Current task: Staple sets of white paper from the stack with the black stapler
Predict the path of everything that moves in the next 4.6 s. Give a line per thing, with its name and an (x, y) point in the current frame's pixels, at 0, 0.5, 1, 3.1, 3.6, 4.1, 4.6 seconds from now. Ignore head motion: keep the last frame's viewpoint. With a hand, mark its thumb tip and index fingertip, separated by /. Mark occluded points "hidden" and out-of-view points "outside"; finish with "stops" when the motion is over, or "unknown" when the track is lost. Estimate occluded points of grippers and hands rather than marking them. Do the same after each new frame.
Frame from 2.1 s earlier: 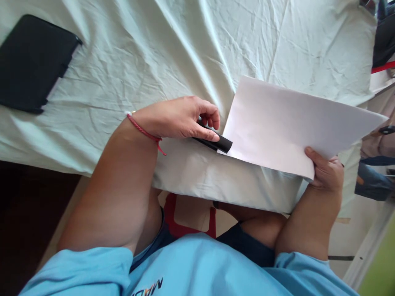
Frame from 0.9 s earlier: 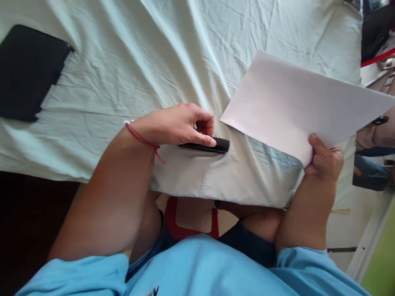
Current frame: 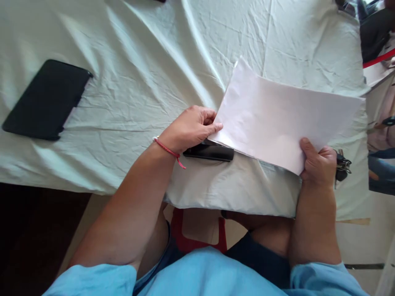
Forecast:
stack of white paper: (281, 122) (275, 119) (283, 114) (322, 69) (300, 91) (305, 125) (295, 99)
left hand: (223, 131)/(216, 134) (222, 126)/(210, 130) (225, 120)/(211, 129) (214, 114)/(217, 118) (209, 124)/(224, 108) (235, 104)/(220, 105) (231, 107)/(232, 111)
right hand: (300, 136)/(304, 137) (298, 140)/(305, 140) (302, 140)/(310, 138) (322, 142)/(336, 131) (305, 144)/(320, 138) (313, 151)/(328, 144) (301, 147)/(316, 141)

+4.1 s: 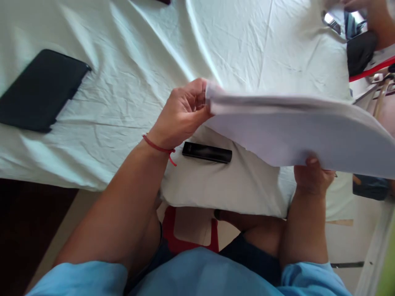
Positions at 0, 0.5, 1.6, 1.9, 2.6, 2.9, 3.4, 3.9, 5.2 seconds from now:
black stapler: (207, 153) (207, 153) (207, 153) (207, 153) (207, 153) (208, 136) (207, 134) (208, 135) (210, 156)
stack of white paper: (296, 130) (288, 106) (296, 91) (296, 122) (292, 119) (293, 127) (284, 131) (284, 132) (288, 118)
left hand: (233, 106)/(219, 107) (229, 109)/(230, 113) (229, 116)/(227, 116) (233, 111)/(229, 113) (223, 162)/(228, 146) (212, 143)/(223, 137) (219, 139)/(222, 136) (218, 135)/(219, 134) (223, 111)/(216, 116)
right hand: (303, 155)/(317, 149) (292, 151)/(306, 145) (299, 153)/(313, 148) (296, 152)/(309, 146) (299, 147)/(310, 144) (301, 152)/(310, 148) (295, 154)/(304, 149) (299, 155)/(306, 151) (306, 148)/(315, 146)

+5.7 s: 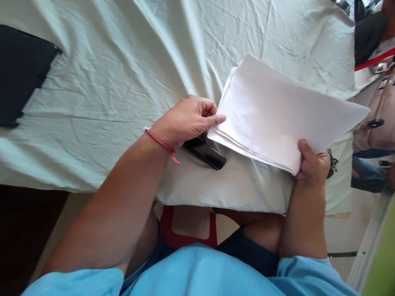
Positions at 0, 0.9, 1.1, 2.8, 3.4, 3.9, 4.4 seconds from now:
stack of white paper: (281, 115) (283, 111) (287, 103) (294, 95) (303, 130) (300, 109) (298, 97)
left hand: (226, 118)/(212, 125) (221, 100)/(214, 115) (221, 109)/(216, 110) (208, 124)/(215, 116) (225, 116)/(228, 103) (227, 117)/(228, 110) (228, 110)/(224, 116)
right hand: (300, 139)/(304, 139) (305, 140)/(313, 137) (306, 141)/(311, 136) (304, 146)/(318, 139) (300, 148)/(319, 142) (298, 144)/(316, 137) (298, 143)/(311, 138)

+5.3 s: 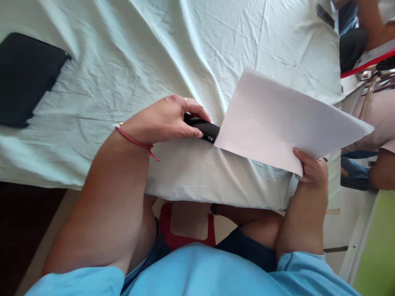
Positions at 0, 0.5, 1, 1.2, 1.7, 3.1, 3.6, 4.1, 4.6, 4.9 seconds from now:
black stapler: (200, 127) (202, 127) (204, 130) (204, 132) (208, 151) stops
stack of white paper: (283, 122) (278, 122) (276, 122) (274, 126) (286, 109) (271, 114) (268, 117) (270, 113) (273, 108) (278, 101)
left hand: (203, 133)/(210, 128) (212, 131)/(213, 127) (213, 133)/(210, 129) (213, 136)/(212, 135) (220, 116)/(215, 116) (218, 116)/(210, 124) (214, 114)/(213, 124) (217, 120)/(220, 122) (223, 117)/(224, 113) (223, 117)/(226, 112)
right hand: (291, 150)/(301, 143) (287, 149)/(296, 143) (286, 147)/(294, 144) (287, 144)/(294, 143) (300, 142)/(308, 140) (292, 141)/(297, 139) (290, 140)/(294, 140) (295, 140)/(299, 140) (295, 143)/(301, 142) (297, 143)/(302, 141)

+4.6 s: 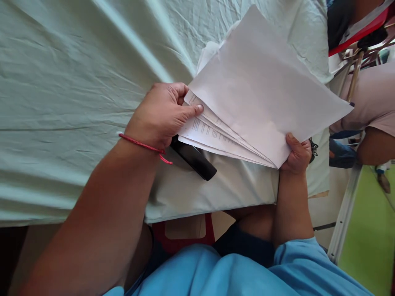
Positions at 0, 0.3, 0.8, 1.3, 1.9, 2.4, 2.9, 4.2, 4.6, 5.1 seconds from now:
black stapler: (193, 157) (193, 157) (193, 157) (193, 157) (193, 157) (193, 157) (193, 157) (197, 154) (186, 117) (185, 113)
stack of white paper: (262, 95) (267, 86) (293, 72) (288, 73) (290, 75) (282, 77) (283, 93) (286, 93) (281, 96) (276, 106)
left hand: (205, 110)/(205, 105) (205, 110)/(207, 103) (194, 106)/(204, 96) unknown
right hand: (287, 133)/(293, 130) (289, 132)/(294, 129) (294, 137)/(304, 128) (287, 143)/(302, 129) (296, 147)/(314, 135) (288, 142)/(302, 134) (282, 139)/(297, 131) (291, 133)/(297, 129) (290, 135)/(298, 130) (287, 137)/(295, 132)

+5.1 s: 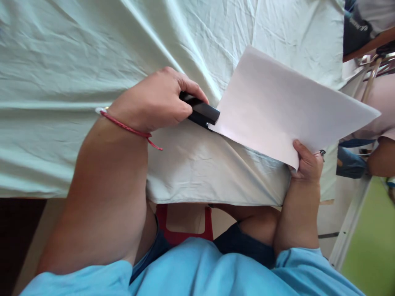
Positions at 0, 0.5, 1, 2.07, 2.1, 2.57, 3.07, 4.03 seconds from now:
black stapler: (196, 109) (203, 115) (202, 116) (201, 139) stops
stack of white paper: (284, 109) (288, 106) (281, 112) (286, 96) (285, 96) (281, 100) stops
left hand: (190, 114)/(208, 109) (214, 114)/(215, 114) (214, 117)/(216, 118) (217, 124)/(209, 125) (215, 123)/(208, 123) (217, 120)/(209, 119) unknown
right hand: (293, 140)/(302, 136) (294, 140)/(305, 135) (297, 137)/(302, 136) (305, 138)/(308, 134) (304, 138)/(307, 134) (298, 136)/(302, 135) stops

